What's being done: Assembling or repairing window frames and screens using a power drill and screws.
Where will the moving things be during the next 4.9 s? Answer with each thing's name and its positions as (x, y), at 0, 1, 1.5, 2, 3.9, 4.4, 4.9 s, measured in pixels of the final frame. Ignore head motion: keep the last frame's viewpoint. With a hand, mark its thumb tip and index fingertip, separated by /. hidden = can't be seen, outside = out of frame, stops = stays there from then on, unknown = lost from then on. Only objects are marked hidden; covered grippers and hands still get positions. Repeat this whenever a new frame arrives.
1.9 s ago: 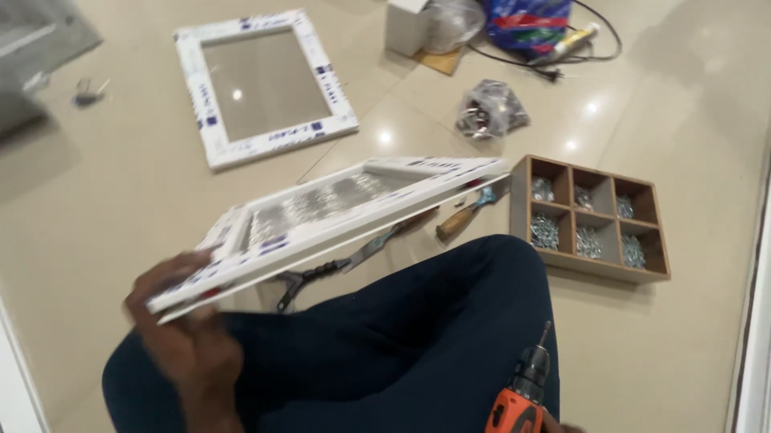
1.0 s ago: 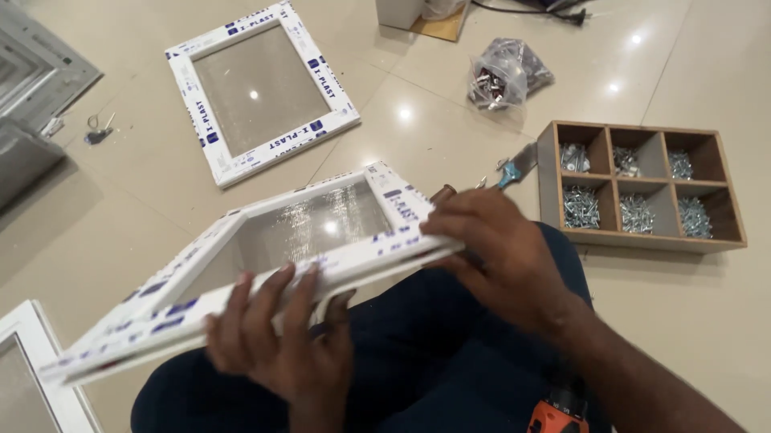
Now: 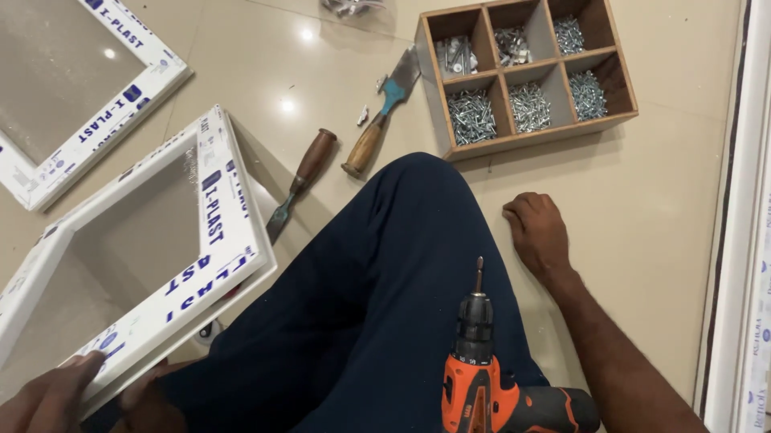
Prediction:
white mesh screen frame: (65, 317) (61, 319) (37, 332) (58, 334) (293, 217) (376, 207) (315, 286)
orange cordless drill: (484, 385) (484, 385) (500, 372) (569, 358) hidden hidden (498, 394)
small silver screw: hidden (483, 260) (515, 233) (490, 195) hidden hidden (304, 273)
right hand: (508, 213)/(508, 206) (484, 269)/(458, 240) (546, 362)/(536, 333) (553, 405)/(546, 350) unknown

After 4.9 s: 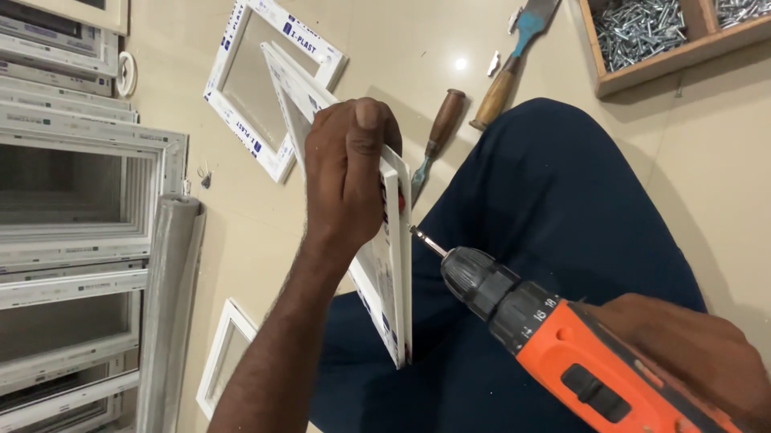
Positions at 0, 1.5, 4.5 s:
white mesh screen frame: (361, 235) (345, 243) hidden
orange cordless drill: (578, 355) (491, 384) hidden
left hand: (362, 104)/(389, 145) (311, 130)/(355, 175) outside/(166, 410)
right hand: (722, 342)/(687, 308) (522, 396)/(550, 337) unknown

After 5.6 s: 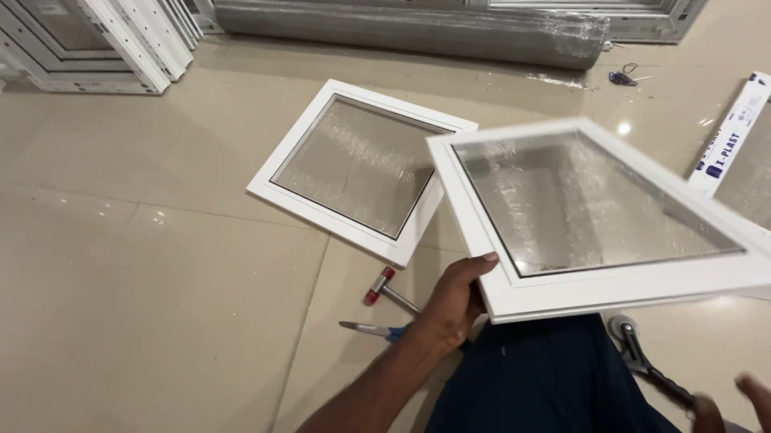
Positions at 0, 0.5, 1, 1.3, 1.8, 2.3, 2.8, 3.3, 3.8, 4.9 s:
white mesh screen frame: (584, 210) (365, 119) (355, 154) (364, 151) (373, 161) stops
white mesh screen frame: (741, 156) (741, 156) (741, 156) (741, 156) (741, 156) (741, 156) (741, 156) outside outside outside
left hand: (495, 256)/(511, 273) (372, 200)/(376, 198) (373, 210)/(377, 201) (377, 210)/(382, 206) (421, 291)/(408, 262) (683, 340)/(723, 271) (630, 312)/(654, 304) (595, 347)/(623, 350) (644, 339)/(648, 339) outside

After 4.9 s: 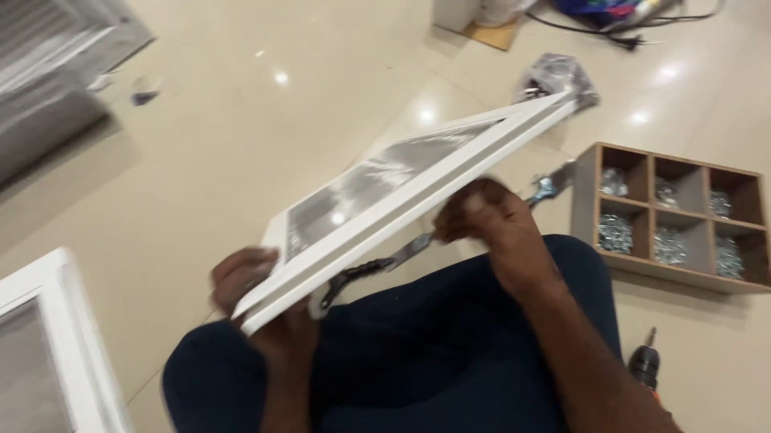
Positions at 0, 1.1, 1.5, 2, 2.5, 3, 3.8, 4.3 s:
white mesh screen frame: (392, 192) (311, 209) (273, 231) (248, 240) (250, 241) (256, 240) (363, 235) (359, 268)
small red roller fitting: hidden hidden (319, 302) (315, 294) (279, 312) (276, 316) (225, 354) hidden
left hand: (305, 279)/(266, 268) (281, 325)/(255, 293) (275, 332)/(244, 300) (269, 340)/(239, 304) (253, 347)/(230, 307) (258, 346)/(235, 309) (204, 340)/(207, 320) (139, 338)/(145, 324)

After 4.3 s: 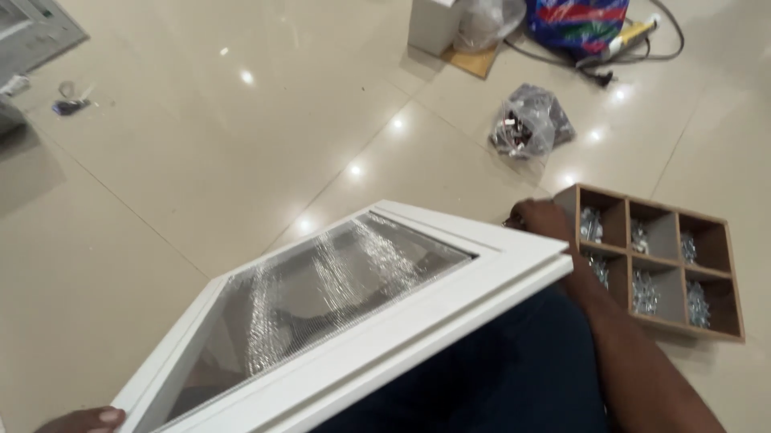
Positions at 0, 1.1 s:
left hand: (42, 409)/(53, 390) (117, 432)/(121, 409)
right hand: (511, 228)/(518, 219) (532, 373)/(534, 351)

